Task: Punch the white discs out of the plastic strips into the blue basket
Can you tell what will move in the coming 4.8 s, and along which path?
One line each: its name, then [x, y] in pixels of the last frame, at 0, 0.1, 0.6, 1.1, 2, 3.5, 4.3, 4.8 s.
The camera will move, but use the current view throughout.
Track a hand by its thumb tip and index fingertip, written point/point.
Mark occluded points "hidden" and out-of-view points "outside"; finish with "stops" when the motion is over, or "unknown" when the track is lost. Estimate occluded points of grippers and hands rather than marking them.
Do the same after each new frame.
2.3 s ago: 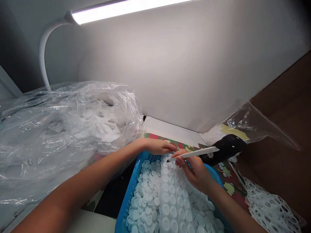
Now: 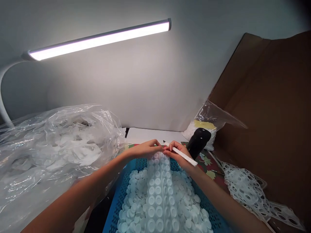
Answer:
white craft knife: [181, 153] [181, 153] [185, 151] [173, 147] [158, 159] [173, 149] [161, 157] [179, 147]
translucent plastic strip of white discs: [161, 194] [162, 196] [160, 195] [160, 198] hidden [162, 202] stops
left hand: [165, 150]/[161, 152] [168, 155]/[162, 156] [169, 153]/[161, 159] [160, 159]/[159, 159] unknown
right hand: [166, 151]/[172, 151] [166, 150]/[172, 151] [172, 140]/[171, 139] [158, 154]/[154, 159] [152, 168]/[151, 170] [163, 156]/[162, 161] [159, 164]/[165, 170] [170, 150]/[168, 157]

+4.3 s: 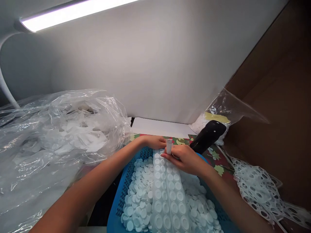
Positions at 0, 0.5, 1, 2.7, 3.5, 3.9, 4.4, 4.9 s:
white craft knife: [169, 148] [191, 138] [182, 143] [185, 145] [167, 151] [190, 139] [181, 147] [172, 154]
right hand: [166, 155]/[172, 161] [180, 142]/[177, 149] [176, 146]/[175, 153] [176, 149]/[174, 158] [166, 159]/[174, 166] [184, 139]/[180, 150] [173, 150]/[169, 157] [164, 162]/[166, 168]

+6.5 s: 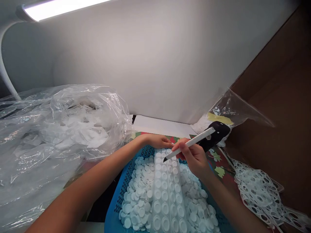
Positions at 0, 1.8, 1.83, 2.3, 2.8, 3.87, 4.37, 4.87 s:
white craft knife: [189, 144] [178, 154] [178, 155] [179, 152] [179, 152] [183, 151] [171, 156] [190, 147]
right hand: [182, 145]/[174, 152] [169, 160]/[168, 166] [168, 162]/[167, 168] [171, 158]/[168, 166] [174, 156]/[171, 165] [177, 153]/[177, 165] [167, 164]/[176, 171] [182, 151]/[179, 162]

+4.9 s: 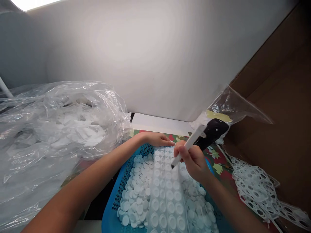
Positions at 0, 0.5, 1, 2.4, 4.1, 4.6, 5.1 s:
white craft knife: [188, 145] [178, 157] [178, 158] [154, 169] [188, 148] [173, 156] [185, 152]
right hand: [180, 149]/[177, 160] [168, 164]/[166, 170] [169, 165]/[164, 170] [158, 180]/[168, 185] [180, 151]/[178, 164] [167, 165]/[175, 173] [176, 157]/[179, 169]

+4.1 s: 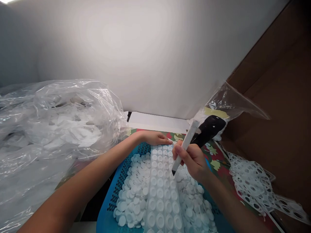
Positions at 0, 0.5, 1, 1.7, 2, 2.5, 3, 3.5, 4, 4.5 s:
white craft knife: [185, 146] [171, 155] [182, 150] [168, 167] [149, 173] [169, 164] [176, 158] [151, 178] [183, 152] [203, 167]
translucent plastic strip of white discs: [163, 190] [163, 191] [163, 192] [164, 193] [171, 192] [165, 192] [166, 192] [168, 192] [163, 191] [166, 193]
right hand: [177, 149]/[175, 162] [164, 164]/[172, 172] [173, 156]/[176, 168] [158, 179]/[158, 182] [154, 185]/[162, 188] [160, 176]/[162, 182] [165, 168]/[165, 175] [156, 190]/[165, 193] [173, 159]/[172, 169] [189, 176]/[181, 179]

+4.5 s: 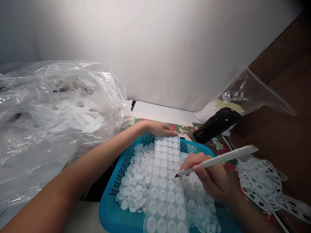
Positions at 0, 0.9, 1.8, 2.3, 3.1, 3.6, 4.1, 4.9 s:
white craft knife: [212, 162] [210, 172] [213, 173] [224, 163] [195, 181] [223, 170] [215, 177] [229, 180]
right hand: [195, 169]/[186, 171] [187, 177]/[182, 181] [188, 178]/[186, 182] [204, 171]/[196, 176] [180, 190]/[181, 194] [202, 180]/[193, 183] [192, 188]/[185, 187] [205, 187]/[193, 181]

